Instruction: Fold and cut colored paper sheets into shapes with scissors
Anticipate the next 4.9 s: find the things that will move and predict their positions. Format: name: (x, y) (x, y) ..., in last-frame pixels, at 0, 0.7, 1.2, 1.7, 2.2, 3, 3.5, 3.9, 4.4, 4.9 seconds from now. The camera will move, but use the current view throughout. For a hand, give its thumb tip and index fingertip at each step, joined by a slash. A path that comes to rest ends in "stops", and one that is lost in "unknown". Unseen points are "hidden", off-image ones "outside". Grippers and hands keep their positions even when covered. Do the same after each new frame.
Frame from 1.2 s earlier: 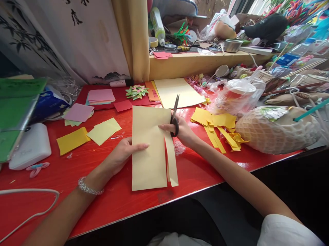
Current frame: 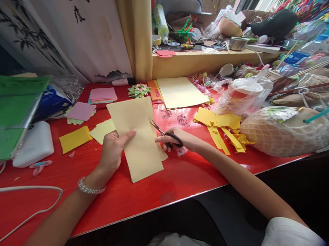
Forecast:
black-handled scissors: (167, 135) (166, 132) (165, 133) (164, 133) (164, 133) (166, 131) (169, 130) (175, 117) (171, 122) (174, 127)
long pale yellow paper sheets: (137, 138) (148, 147) (149, 148) (150, 148) (149, 148) (152, 152) (155, 157) (141, 140) (133, 133) (129, 126)
left hand: (138, 130)/(137, 126) (147, 136)/(148, 132) (149, 138)/(150, 133) (148, 139)/(150, 133) (148, 140)/(150, 133) (151, 142)/(153, 137) (154, 145)/(156, 141) (141, 133)/(141, 130) (130, 127)/(130, 123) (123, 125)/(118, 128)
right hand: (157, 141)/(166, 149) (156, 135)/(165, 144) (155, 135)/(168, 141) (155, 135)/(168, 141) (154, 137)/(166, 142) (156, 133)/(170, 139) (160, 129)/(164, 139) (167, 120)/(168, 117) (174, 124)/(174, 122) (156, 138)/(154, 139)

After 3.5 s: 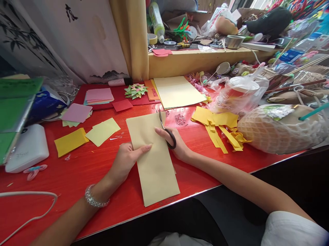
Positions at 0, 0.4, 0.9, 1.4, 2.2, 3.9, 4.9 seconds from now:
black-handled scissors: (166, 131) (172, 117) (168, 122) (171, 128) stops
long pale yellow paper sheets: (153, 158) (138, 141) (130, 134) (126, 128) (146, 104) (152, 116) (125, 124)
red paper square: (122, 105) (122, 105) (122, 105) (122, 105) (122, 105) (117, 98) hidden
pale yellow paper strip: (158, 146) (158, 146) (158, 146) (158, 146) (158, 146) (158, 146) (155, 155)
pale yellow paper strip: hidden (165, 157) (165, 157) (165, 157) (165, 157) (165, 157) (165, 167)
left hand: (152, 146)/(153, 141) (138, 134)/(138, 131) (127, 128)/(127, 124) (119, 126)/(114, 130) (105, 131)/(98, 127) (120, 101)/(115, 103) unknown
right hand: (157, 130)/(161, 140) (164, 120)/(165, 117) (171, 123)/(171, 122) (153, 139)/(151, 140) (169, 117)/(168, 118) (177, 114)/(176, 119) (156, 147)/(158, 143)

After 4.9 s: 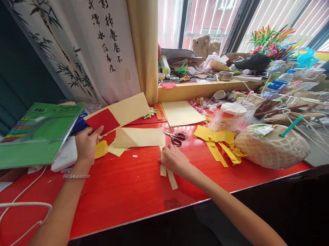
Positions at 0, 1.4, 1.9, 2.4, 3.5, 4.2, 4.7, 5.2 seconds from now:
long pale yellow paper sheets: (140, 137) (143, 141) (142, 140) (148, 134) (157, 139) (157, 139) (151, 133) (149, 121)
red paper square: hidden (122, 142) (123, 140) (124, 138) (136, 144) (136, 144) (133, 141) (130, 134)
pale yellow paper strip: (163, 164) (235, 149) stops
pale yellow paper strip: (171, 174) (239, 151) stops

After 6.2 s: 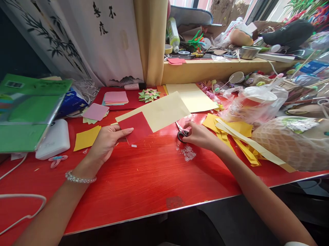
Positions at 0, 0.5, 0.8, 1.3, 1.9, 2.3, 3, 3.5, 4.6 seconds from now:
black-handled scissors: (181, 132) (168, 146) (169, 152) (172, 148) (171, 147) (170, 146) (170, 147) (170, 146) (171, 144)
long pale yellow paper sheets: (159, 113) (157, 104) (162, 102) (168, 109) (168, 111) (167, 111) (167, 111) (170, 114) (165, 123)
red paper square: (135, 128) (131, 123) (135, 124) (140, 128) (141, 129) (141, 129) (141, 129) (144, 132) (149, 137)
left hand: (135, 130)/(132, 130) (130, 126)/(126, 126) (133, 127)/(130, 128) (138, 131)/(132, 136) (140, 133)/(135, 137) (140, 133)/(135, 137) (140, 133)/(136, 137) (142, 135)/(139, 138) (148, 138)/(147, 139)
right hand: (184, 138)/(184, 130) (166, 161)/(160, 148) (161, 162)/(164, 159) (162, 153)/(159, 152) (162, 152)/(160, 150) (161, 151)/(163, 153) (162, 152)/(165, 155) (161, 151)/(166, 155) (163, 147)/(169, 155)

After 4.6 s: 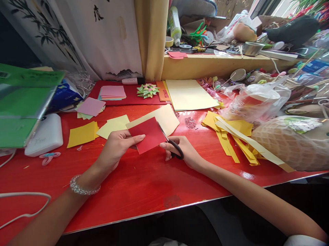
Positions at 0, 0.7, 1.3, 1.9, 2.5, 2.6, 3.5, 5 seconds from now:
black-handled scissors: (170, 142) (170, 143) (170, 143) (171, 142) (179, 141) (177, 143) (175, 142) (171, 143)
long pale yellow paper sheets: (164, 120) (165, 121) (166, 123) (167, 124) (166, 128) (169, 130) (177, 125) (176, 128)
red paper square: (148, 135) (148, 136) (148, 136) (146, 134) (144, 134) (146, 136) (155, 145) (152, 142)
left hand: (146, 136)/(145, 137) (147, 137)/(145, 139) (147, 137)/(145, 140) (145, 136)/(140, 140) (143, 137)/(136, 139) (144, 139)/(139, 140) (153, 146)/(150, 148) (151, 144)/(151, 144)
right hand: (161, 145)/(168, 153) (161, 144)/(168, 155) (161, 145)/(171, 154) (161, 141)/(164, 153) (174, 138)/(169, 152) (171, 140)/(165, 155) (163, 145)/(175, 151) (162, 141)/(171, 155)

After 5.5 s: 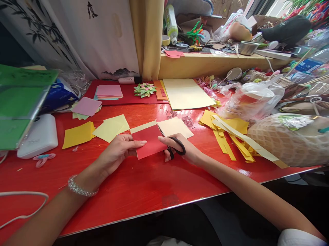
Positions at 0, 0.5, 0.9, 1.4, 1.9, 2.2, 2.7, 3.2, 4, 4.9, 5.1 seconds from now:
black-handled scissors: (170, 141) (169, 140) (171, 137) (171, 138) (166, 146) (165, 144) (174, 134) (173, 136) (178, 130) (176, 130) (174, 132)
red paper square: (149, 141) (152, 146) (146, 141) (142, 162) (143, 154) (145, 162) (151, 144) (151, 145) (150, 143) (148, 145) (140, 135)
small pale yellow paper piece: (144, 127) (147, 130) (142, 126) (148, 144) (155, 141) (160, 151) (167, 139) (168, 140) (166, 138) (165, 141) (156, 131)
left hand: (148, 144)/(149, 142) (149, 147)/(145, 148) (144, 142)/(138, 144) (141, 160)/(134, 161) (144, 151)/(147, 146) (147, 156)/(147, 156) (149, 143)/(150, 143) (151, 144)/(151, 144) (149, 142)/(144, 148) (148, 146)/(130, 152) (140, 136)/(133, 143)
right hand: (159, 137)/(168, 154) (161, 136)/(170, 151) (167, 131)/(163, 144) (162, 146)/(162, 139) (159, 155)/(156, 146) (159, 159)/(158, 150) (163, 143)/(168, 139) (160, 143)/(170, 141) (166, 135)/(166, 129) (165, 137)/(166, 133) (166, 138)/(168, 124)

